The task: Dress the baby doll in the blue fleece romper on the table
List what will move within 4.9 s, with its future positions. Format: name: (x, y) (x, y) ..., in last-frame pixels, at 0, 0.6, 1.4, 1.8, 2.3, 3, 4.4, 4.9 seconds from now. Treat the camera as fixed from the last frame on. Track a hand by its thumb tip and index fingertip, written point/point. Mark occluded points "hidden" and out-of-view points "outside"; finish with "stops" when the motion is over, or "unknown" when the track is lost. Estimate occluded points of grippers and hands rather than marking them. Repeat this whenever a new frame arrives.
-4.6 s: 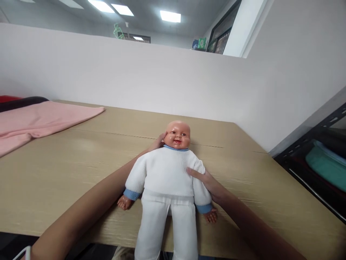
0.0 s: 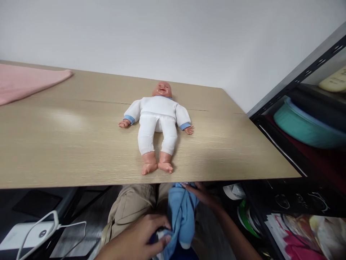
blue fleece romper: (181, 218) (164, 234) (157, 236) (152, 231) (143, 230) (151, 220) (149, 229) (159, 208)
left hand: (167, 234)/(171, 227) (168, 217)/(169, 193) (148, 204)/(154, 202) (141, 201)/(146, 193) (144, 196)/(144, 187) (151, 206)/(156, 180) (138, 188)/(153, 178) (122, 225)/(132, 214)

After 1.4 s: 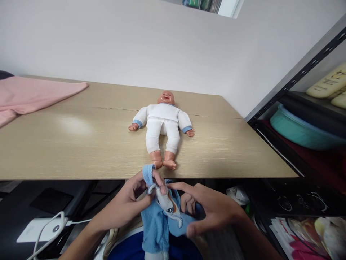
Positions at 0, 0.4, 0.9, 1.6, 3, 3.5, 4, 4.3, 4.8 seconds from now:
blue fleece romper: (165, 214) (161, 211) (153, 212) (160, 201) (159, 206) (167, 192) (165, 178) (165, 171) (165, 168)
left hand: (158, 189)/(162, 188) (151, 188)/(155, 181) (154, 183)/(153, 178) (160, 190)/(163, 172) (149, 176)/(160, 171) (139, 198)/(145, 197) (158, 170)/(156, 168) (151, 157)/(147, 156) (150, 156)/(150, 152)
right hand: (181, 233)/(166, 186) (182, 190)/(184, 192) (158, 213)/(154, 194) (166, 183)/(156, 173) (177, 238)/(147, 190) (171, 178)/(161, 178) (164, 161)/(159, 155) (158, 161)/(152, 155) (161, 158)/(155, 150)

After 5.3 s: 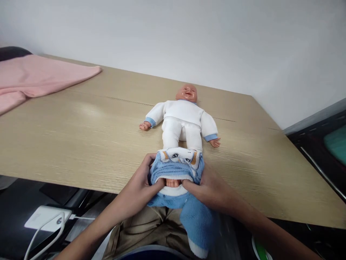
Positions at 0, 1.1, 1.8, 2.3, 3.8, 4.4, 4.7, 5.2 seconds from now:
baby doll in white outfit: (182, 120) (186, 113) (196, 110) stops
blue fleece romper: (181, 189) (182, 149) (181, 149) (190, 150) (192, 141) (192, 145) (195, 149) (204, 162)
left hand: (166, 175)/(165, 158) (165, 142)/(166, 138) (172, 112)/(171, 111) (195, 135)/(193, 132) (195, 138)/(189, 138) (205, 136)/(202, 142) (210, 144)/(206, 147) (206, 158)/(203, 153)
right hand: (181, 178)/(172, 166) (181, 152)/(181, 125) (199, 133)/(189, 126) (200, 147)/(195, 145) (221, 142)/(208, 145) (208, 144)/(204, 139) (219, 147)/(212, 142) (219, 166)/(213, 161)

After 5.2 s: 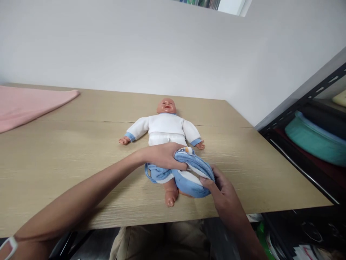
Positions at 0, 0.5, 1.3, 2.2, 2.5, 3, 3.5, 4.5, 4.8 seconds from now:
blue fleece romper: (187, 173) (189, 179) (191, 187) (182, 169) (179, 168) (178, 162) (169, 152) (170, 153) (165, 152)
left hand: (187, 169)/(184, 165) (184, 181)/(181, 171) (181, 185)/(189, 165) (187, 176)/(183, 169) (191, 173)/(181, 159) (162, 164)/(161, 160) (152, 135)/(149, 138) (152, 134)/(152, 137) (152, 130)/(150, 134)
right hand: (200, 174)/(196, 170) (203, 175)/(197, 170) (202, 190)/(201, 186) (198, 178)/(197, 169) (197, 161)/(196, 160) (187, 138)/(186, 138) (183, 132)/(183, 133) (185, 135)/(186, 139) (185, 132)/(183, 133)

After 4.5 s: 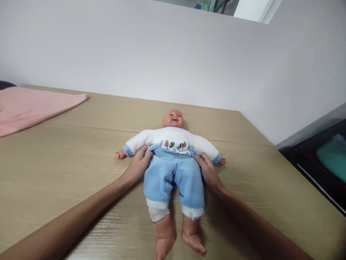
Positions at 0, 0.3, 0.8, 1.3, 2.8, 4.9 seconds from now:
blue fleece romper: (174, 173) (169, 173) (168, 171) (167, 171) (166, 172) (176, 173)
left hand: (155, 150)/(155, 152) (156, 146)/(153, 149) (155, 137)/(155, 143) (147, 132)/(148, 137) (131, 140)/(133, 139) (162, 125)/(161, 128)
right hand: (194, 154)/(194, 157) (193, 150)/(191, 150) (188, 147)/(189, 146) (195, 147)/(192, 146) (149, 135)/(142, 133) (170, 132)/(169, 133)

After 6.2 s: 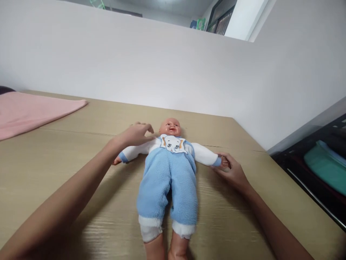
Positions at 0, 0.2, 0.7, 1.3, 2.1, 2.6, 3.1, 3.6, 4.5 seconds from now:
left hand: (158, 138)/(154, 134) (185, 142)/(185, 137) (196, 146)/(197, 147) (195, 141)/(190, 139) (188, 139)/(185, 139) (185, 138)/(184, 137) (180, 135)/(183, 133) (180, 139)/(183, 138) (151, 145)/(149, 146)
right hand: (212, 165)/(215, 155) (212, 157)/(217, 148) (195, 145)/(203, 139) (195, 154)/(190, 151) (193, 146)/(192, 147) unknown

